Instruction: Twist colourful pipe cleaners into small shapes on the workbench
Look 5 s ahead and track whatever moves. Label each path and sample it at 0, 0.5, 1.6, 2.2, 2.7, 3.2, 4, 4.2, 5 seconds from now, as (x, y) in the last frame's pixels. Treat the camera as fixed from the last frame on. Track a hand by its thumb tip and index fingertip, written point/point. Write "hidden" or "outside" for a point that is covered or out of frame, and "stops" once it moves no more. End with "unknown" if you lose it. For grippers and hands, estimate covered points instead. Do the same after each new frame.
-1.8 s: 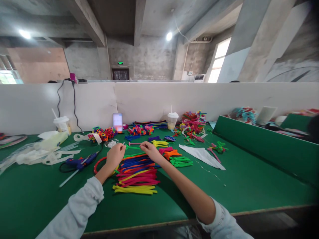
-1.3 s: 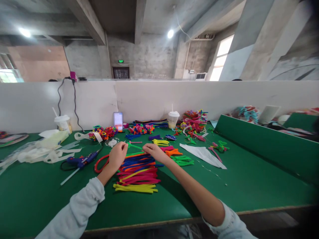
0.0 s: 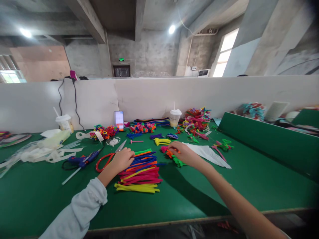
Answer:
blue pipe cleaner: hidden (135, 155) (133, 142) (135, 148) (134, 151) (136, 152) (134, 151) (134, 152) (142, 156)
left hand: (134, 157)/(134, 160) (132, 157)/(131, 159) (131, 146)/(128, 147) (136, 148)/(134, 148) (135, 148)/(131, 148) (135, 148)/(132, 149) (133, 150)/(135, 149) (133, 151)/(135, 151) (136, 152)/(139, 154)
right hand: (170, 149)/(168, 152) (138, 157)/(138, 158) (138, 146)/(136, 156) (134, 154)/(133, 165) (136, 150)/(133, 155) (137, 150)/(135, 154) (135, 151)/(137, 156) (135, 153)/(137, 157) (137, 151)/(137, 154)

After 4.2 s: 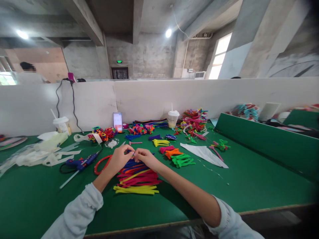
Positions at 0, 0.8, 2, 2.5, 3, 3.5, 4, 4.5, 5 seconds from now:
blue pipe cleaner: (133, 153) (141, 158) (133, 153) (133, 150) (137, 156) (135, 154) (137, 158) (138, 161) (134, 159)
left hand: (132, 153)/(134, 152) (135, 154)/(138, 155) (134, 152)/(135, 152) (133, 150)/(131, 146) (134, 151)/(135, 149) (132, 152)/(133, 149) (132, 151)/(133, 149) (131, 153)/(133, 154) (131, 151)/(134, 150)
right hand: (134, 154)/(136, 159) (136, 153)/(136, 156) (134, 153)/(136, 156) (137, 151)/(138, 154) stops

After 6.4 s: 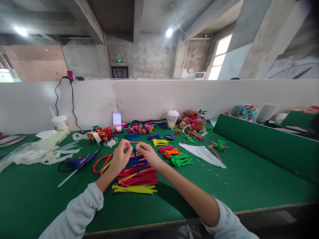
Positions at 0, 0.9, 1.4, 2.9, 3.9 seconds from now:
blue pipe cleaner: (136, 157) (129, 145) (133, 136) hidden hidden
left hand: (131, 148)/(130, 147) (120, 141)/(118, 140) (118, 142)/(118, 139) (136, 159)/(136, 160) (136, 150)/(134, 150)
right hand: (136, 147)/(138, 151) (136, 150)/(136, 154) (139, 132)/(138, 135) (146, 156)/(144, 160) (137, 152)/(138, 156)

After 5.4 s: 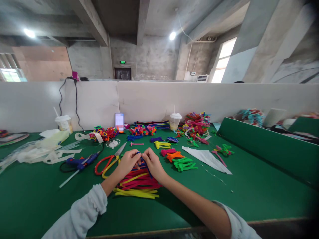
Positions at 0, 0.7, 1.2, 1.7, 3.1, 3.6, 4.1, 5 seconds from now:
blue pipe cleaner: (139, 155) (142, 160) (142, 162) (144, 162) (144, 162) (140, 157) (144, 162) (142, 160)

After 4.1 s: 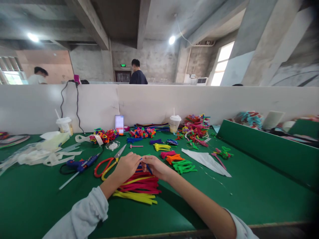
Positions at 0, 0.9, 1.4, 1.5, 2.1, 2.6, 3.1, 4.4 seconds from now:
blue pipe cleaner: (144, 164) (141, 162) (141, 158) (141, 159) (147, 163) (146, 165) (147, 166) (145, 172)
left hand: (140, 160)/(140, 163) (140, 157)/(138, 164) (140, 155)/(139, 155) (140, 155)/(140, 155) (141, 155)/(140, 153) (139, 157)/(139, 156) (138, 160)/(140, 161) (139, 158)/(141, 155)
right hand: (142, 160)/(144, 164) (141, 158)/(142, 162) (142, 155)/(143, 157) (142, 154)/(144, 157) (142, 153)/(145, 158) (142, 154)/(144, 158) (142, 156)/(144, 159) (141, 158)/(145, 162)

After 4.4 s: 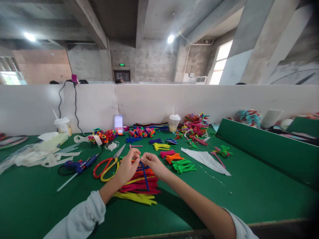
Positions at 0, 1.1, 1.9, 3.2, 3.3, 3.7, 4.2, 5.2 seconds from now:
blue pipe cleaner: (144, 173) (139, 158) (138, 160) (133, 139) (133, 140) hidden hidden hidden
left hand: (139, 159)/(140, 155) (136, 154)/(137, 150) (137, 153)/(137, 156) (128, 155)/(131, 156) (131, 158)/(133, 159) (135, 167)/(136, 166) (134, 165)/(134, 168) (135, 168)/(134, 166)
right hand: (140, 158)/(144, 162) (139, 157)/(142, 164) (141, 157)/(142, 162) (139, 136)/(138, 137) (140, 136)/(139, 136) (137, 139)/(135, 142) (143, 167)/(139, 168) (141, 166)/(140, 166)

